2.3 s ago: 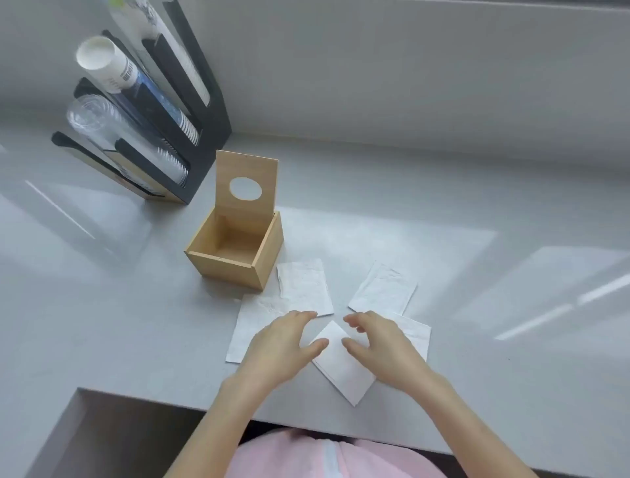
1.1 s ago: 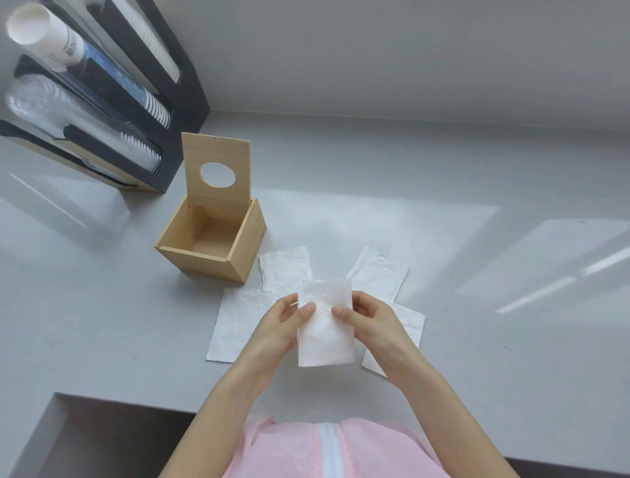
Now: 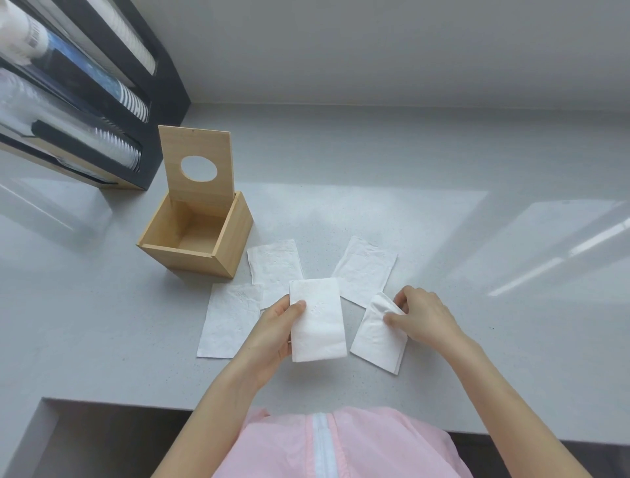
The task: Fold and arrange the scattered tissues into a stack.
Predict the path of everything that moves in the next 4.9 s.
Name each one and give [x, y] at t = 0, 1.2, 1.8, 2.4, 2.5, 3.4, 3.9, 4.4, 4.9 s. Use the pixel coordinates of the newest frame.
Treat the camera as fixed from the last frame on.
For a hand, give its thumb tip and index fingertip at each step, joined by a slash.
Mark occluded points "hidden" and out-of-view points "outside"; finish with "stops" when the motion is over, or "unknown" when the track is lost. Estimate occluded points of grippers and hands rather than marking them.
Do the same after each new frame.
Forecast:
white folded tissue: [318, 319] [324, 324] [318, 323] [310, 323] [311, 321] [316, 319] [274, 321] [235, 318] [233, 310]
white folded tissue: [380, 335] [327, 322] hidden hidden hidden hidden hidden hidden hidden
white folded tissue: [364, 271] [364, 271] [360, 272] [362, 269] [369, 271] [320, 315] hidden hidden hidden
white folded tissue: [275, 268] [275, 268] [275, 268] [275, 268] [275, 268] [275, 268] [275, 268] [270, 263] [272, 250]
left hand: [307, 302]/[323, 296] [306, 293]/[333, 298] [307, 309]/[323, 302] [296, 306]/[315, 302] [296, 305]/[315, 301] [296, 293]/[319, 295] [261, 311]/[277, 298] [227, 308]/[242, 301] [225, 300]/[240, 294]
right hand: [387, 312]/[392, 305] [332, 287]/[323, 285] [368, 269]/[387, 247] [371, 258]/[371, 253] [374, 255]/[369, 256] [329, 296]/[329, 297] [310, 276]/[311, 270] [284, 274]/[300, 260] [297, 255]/[300, 264]

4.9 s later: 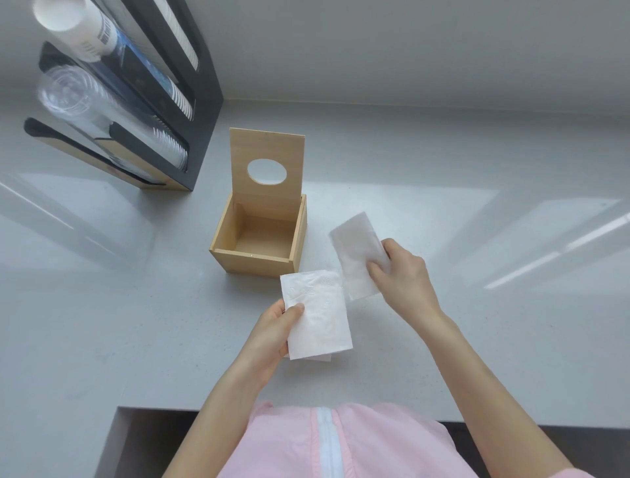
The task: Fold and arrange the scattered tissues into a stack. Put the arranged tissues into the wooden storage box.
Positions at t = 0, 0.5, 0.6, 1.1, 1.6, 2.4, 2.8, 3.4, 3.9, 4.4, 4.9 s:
white folded tissue: [317, 314] [302, 321] [296, 324] [269, 324] [257, 320] [256, 323] [257, 326] [261, 329] [251, 302] [258, 307] [250, 235]
white folded tissue: [360, 255] [309, 315] [305, 317] hidden hidden hidden hidden hidden hidden hidden hidden
white folded tissue: [315, 358] [315, 358] [315, 358] [315, 358] [305, 324] [279, 293] [247, 326] hidden hidden hidden hidden
left hand: [303, 305]/[318, 298] [291, 306]/[312, 302] [281, 306]/[304, 303] [258, 314]/[273, 307] [245, 309]/[258, 306] [242, 311]/[260, 303] [243, 313]/[267, 307] [250, 320]/[265, 312] [237, 299]/[252, 285] [224, 293]/[232, 288] [219, 219]/[220, 218]
right hand: [375, 259]/[382, 269] [317, 321]/[315, 311] [314, 322]/[312, 309] [276, 324]/[281, 314] [313, 312]/[344, 293] [305, 279]/[296, 272] [269, 310]/[267, 310] [268, 313]/[274, 311] [264, 325]/[262, 322] [287, 305]/[285, 294] [286, 227]/[288, 223]

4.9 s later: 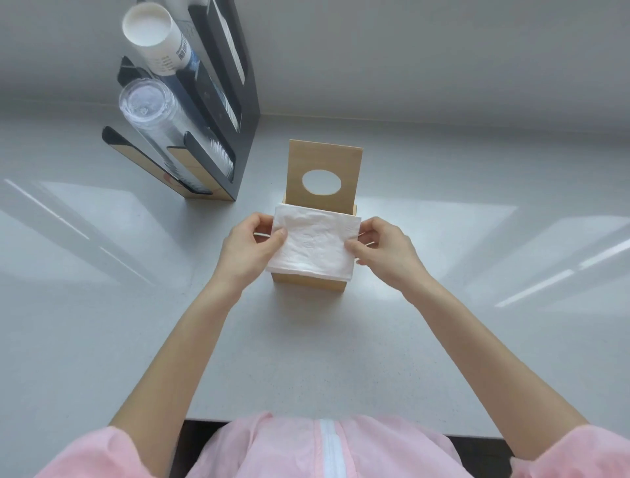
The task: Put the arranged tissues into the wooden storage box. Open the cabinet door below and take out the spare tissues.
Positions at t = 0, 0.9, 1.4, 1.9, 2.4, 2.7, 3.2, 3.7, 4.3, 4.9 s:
white folded tissue: [314, 242] [327, 247] [323, 254] [322, 252] [326, 251] [326, 251] [326, 251] [326, 251] [326, 251] hidden
left hand: [282, 227]/[283, 225] [293, 234]/[300, 228] [302, 240]/[307, 232] [309, 251]/[294, 256] [316, 237]/[313, 245] [310, 250]/[315, 232] [313, 315]/[314, 275] [350, 441]/[325, 378] outside/[335, 474] outside/[335, 442]
right hand: [347, 236]/[348, 232] [359, 228]/[356, 237] [342, 243]/[334, 243] [345, 246]/[346, 257] [338, 235]/[323, 233] [351, 251]/[346, 218] [364, 321]/[363, 274] [400, 429]/[391, 369] outside/[386, 468] outside/[384, 437]

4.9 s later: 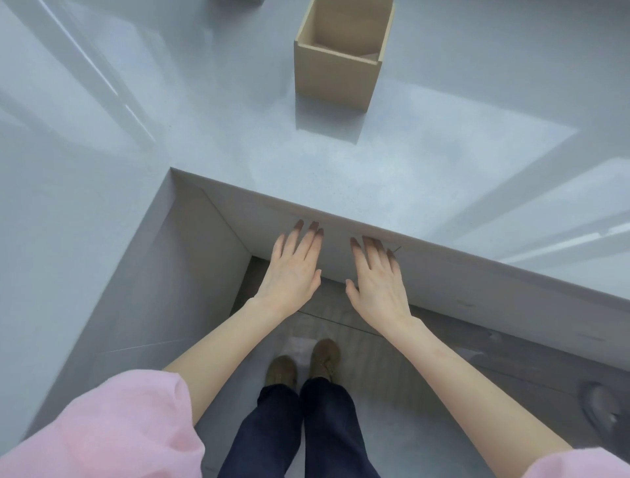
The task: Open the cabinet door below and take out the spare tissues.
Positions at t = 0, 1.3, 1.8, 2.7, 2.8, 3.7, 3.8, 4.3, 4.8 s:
white cabinet door: [295, 251] [281, 257] [247, 277] [215, 288] [215, 286] [177, 292] stops
left hand: [310, 279]/[311, 240] [297, 277]/[305, 258] [260, 314]/[258, 307] [181, 336]/[190, 317] [185, 339]/[190, 320] [264, 284]/[253, 249] [269, 278]/[258, 245] [274, 258]/[264, 228] [287, 244]/[278, 218]
right hand: [354, 285]/[356, 246] [332, 296]/[331, 275] [273, 357]/[271, 329] [162, 399]/[179, 358] [166, 398]/[181, 358] [282, 300]/[288, 260] [287, 292]/[292, 253] [287, 272]/[295, 239] [302, 242]/[311, 217]

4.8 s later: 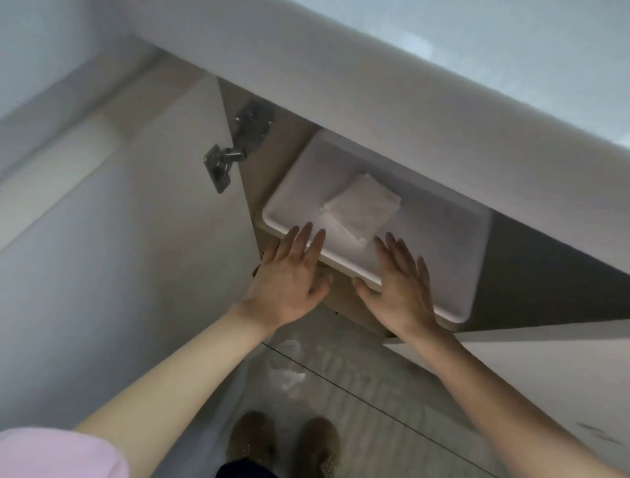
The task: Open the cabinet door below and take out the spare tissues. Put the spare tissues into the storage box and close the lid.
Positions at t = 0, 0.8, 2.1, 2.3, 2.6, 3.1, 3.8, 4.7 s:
left hand: [330, 269]/[321, 220] [351, 214]/[334, 206] [318, 353]/[280, 282] unknown
right hand: [354, 271]/[377, 229] [353, 216]/[363, 220] [456, 349]/[368, 296] unknown

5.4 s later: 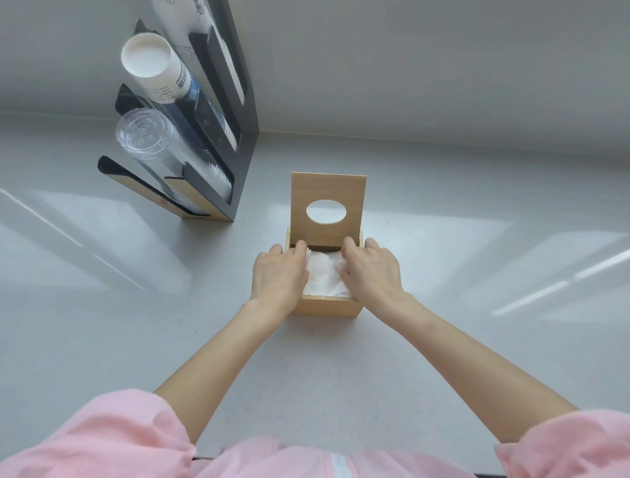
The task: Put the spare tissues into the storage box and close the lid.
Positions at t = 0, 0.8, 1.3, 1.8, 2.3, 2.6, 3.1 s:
wooden box lid with oval hole: [327, 209] [327, 209] [327, 209] [327, 209] [326, 209] [329, 198] [327, 229]
left hand: [302, 260]/[297, 250] [310, 271]/[303, 272] [310, 258]/[311, 258] [306, 179]/[306, 151] [308, 184]/[307, 167] [310, 169]/[310, 164] [304, 248]/[311, 244]
right hand: [357, 261]/[348, 250] [355, 269]/[349, 276] [347, 261]/[340, 272] [349, 191]/[355, 149] [355, 188]/[348, 174] [364, 175]/[352, 171] [357, 249]/[344, 243]

